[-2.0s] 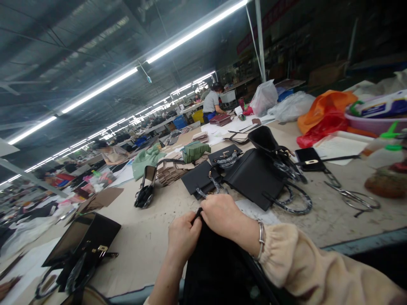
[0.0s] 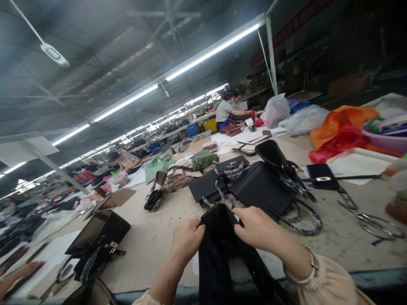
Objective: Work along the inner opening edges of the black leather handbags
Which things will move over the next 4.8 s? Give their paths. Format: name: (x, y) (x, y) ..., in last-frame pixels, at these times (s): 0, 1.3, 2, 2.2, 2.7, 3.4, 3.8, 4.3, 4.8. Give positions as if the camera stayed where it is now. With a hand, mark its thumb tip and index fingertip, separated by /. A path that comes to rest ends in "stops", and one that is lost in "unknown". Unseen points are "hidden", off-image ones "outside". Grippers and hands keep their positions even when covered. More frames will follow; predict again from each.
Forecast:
black leather handbag with gold clasp: (230, 258) (225, 251) (224, 250) (226, 250) (224, 248) (227, 246) (229, 244) (230, 244) (233, 244)
left hand: (201, 225)/(200, 236) (199, 215)/(196, 227) (198, 213)/(196, 223) (198, 211)/(196, 221) (211, 212)/(212, 206) (218, 213)/(220, 213) (218, 209)/(219, 215) (217, 207)/(221, 211) (222, 210)/(220, 212)
right hand: (239, 223)/(233, 220) (229, 218)/(217, 209) (230, 219)/(217, 210) (229, 219)/(217, 210) (228, 221)/(215, 211) (230, 218)/(219, 214) (231, 216)/(218, 210) (232, 211)/(221, 210) (231, 213)/(221, 212)

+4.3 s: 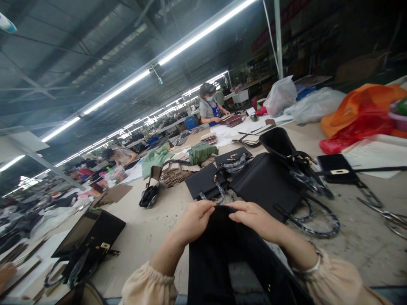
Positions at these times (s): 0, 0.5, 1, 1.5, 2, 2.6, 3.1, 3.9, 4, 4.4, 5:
black leather handbag with gold clasp: (230, 258) (234, 257) (234, 257) (233, 259) (232, 255) (231, 254) (230, 254) (235, 253) (236, 253) (231, 255) (221, 260)
left hand: (214, 210)/(220, 214) (221, 214)/(218, 215) (217, 207)/(214, 219) (219, 213)/(218, 218) (214, 217)/(213, 203) (212, 213)/(214, 215) (208, 219)/(211, 207) (204, 210)/(208, 216) (204, 211)/(210, 215) (201, 212)/(201, 220) (217, 213)/(213, 222)
right hand: (232, 216)/(220, 213) (232, 218)/(219, 215) (232, 217)/(220, 217) (231, 220)/(219, 219) (234, 214)/(223, 214) (232, 214)/(220, 211) (235, 213)/(222, 211) (234, 213)/(221, 212) (234, 213)/(222, 213) (231, 215)/(220, 217) (225, 220)/(217, 224)

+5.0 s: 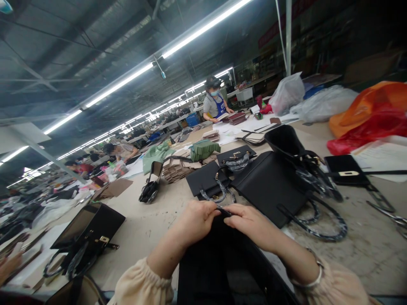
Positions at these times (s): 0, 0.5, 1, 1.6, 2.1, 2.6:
black leather handbag with gold clasp: (223, 260) (222, 262) (223, 260) (230, 262) (243, 267) (243, 277)
left hand: (219, 211)/(214, 220) (218, 216)/(216, 220) (211, 213)/(216, 212) (201, 202)/(203, 214) (184, 263)/(195, 256) (200, 211)/(203, 209)
right hand: (228, 219)/(220, 222) (226, 221)/(221, 227) (228, 216)/(219, 217) (230, 211)/(221, 210) (238, 208)/(229, 211) (237, 213)/(229, 215)

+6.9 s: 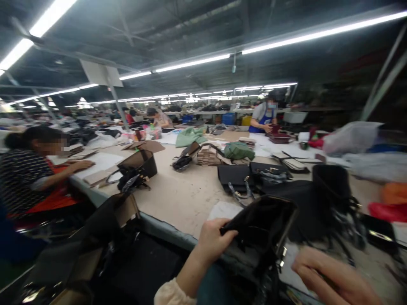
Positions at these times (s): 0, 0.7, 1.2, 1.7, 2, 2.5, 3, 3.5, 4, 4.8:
black leather handbag with gold clasp: (262, 239) (262, 237) (260, 234) (261, 231) (261, 230) (259, 228) (259, 228) (260, 228) stops
left hand: (235, 231)/(238, 224) (234, 227)/(236, 221) (237, 224)/(235, 218) (238, 221)/(237, 220) (239, 220)/(236, 214) (237, 218)/(235, 216) (239, 219)/(235, 217) (239, 220)/(235, 219) (243, 208)/(240, 213) (244, 208)/(239, 213)
right hand: (291, 266)/(290, 267) (249, 225)/(247, 224) (247, 216)/(251, 218) (246, 213)/(250, 214) (247, 210)/(250, 213) (257, 211)/(257, 212) (256, 207)/(258, 210) (255, 208)/(258, 199) (253, 205)/(255, 202) (263, 203)/(260, 198)

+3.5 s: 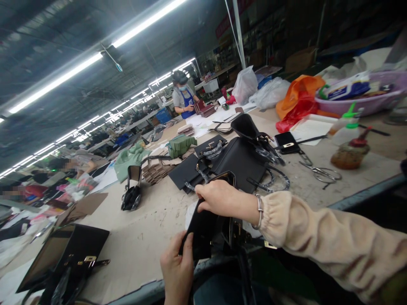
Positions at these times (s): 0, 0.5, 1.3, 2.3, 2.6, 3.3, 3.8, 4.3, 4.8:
left hand: (191, 236)/(191, 235) (191, 218)/(193, 223) (191, 217)/(192, 224) (194, 204)/(193, 215) (195, 204)/(194, 215) (195, 204)/(194, 215) (204, 195)/(201, 201) (202, 195)/(200, 204) (205, 195)/(202, 204)
right hand: (199, 209)/(199, 197) (196, 207)/(199, 201) (204, 197)/(202, 192) (208, 189)/(206, 184) (207, 189)/(206, 184) (207, 188)/(209, 185) (206, 187)/(208, 185) (212, 184)/(213, 182) (211, 184)/(213, 182)

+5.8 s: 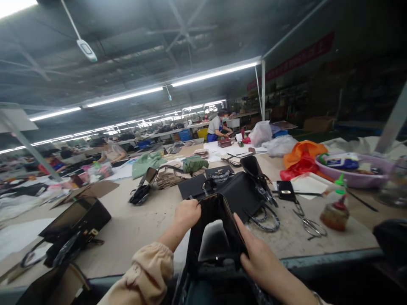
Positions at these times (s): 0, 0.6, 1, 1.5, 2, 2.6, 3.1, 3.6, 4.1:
black leather handbag with gold clasp: (215, 247) (230, 248) (240, 258) (241, 255) (240, 255) (235, 255) (234, 256) stops
left hand: (199, 205)/(197, 210) (196, 201)/(197, 206) (212, 217)/(213, 222) stops
right hand: (250, 255)/(236, 215) (268, 251)/(247, 212) (276, 265)/(250, 227) (235, 216)/(230, 204) (219, 214)/(216, 211) (219, 213)/(217, 210) (223, 212)/(223, 206) (223, 213)/(223, 213) (223, 219)/(224, 220)

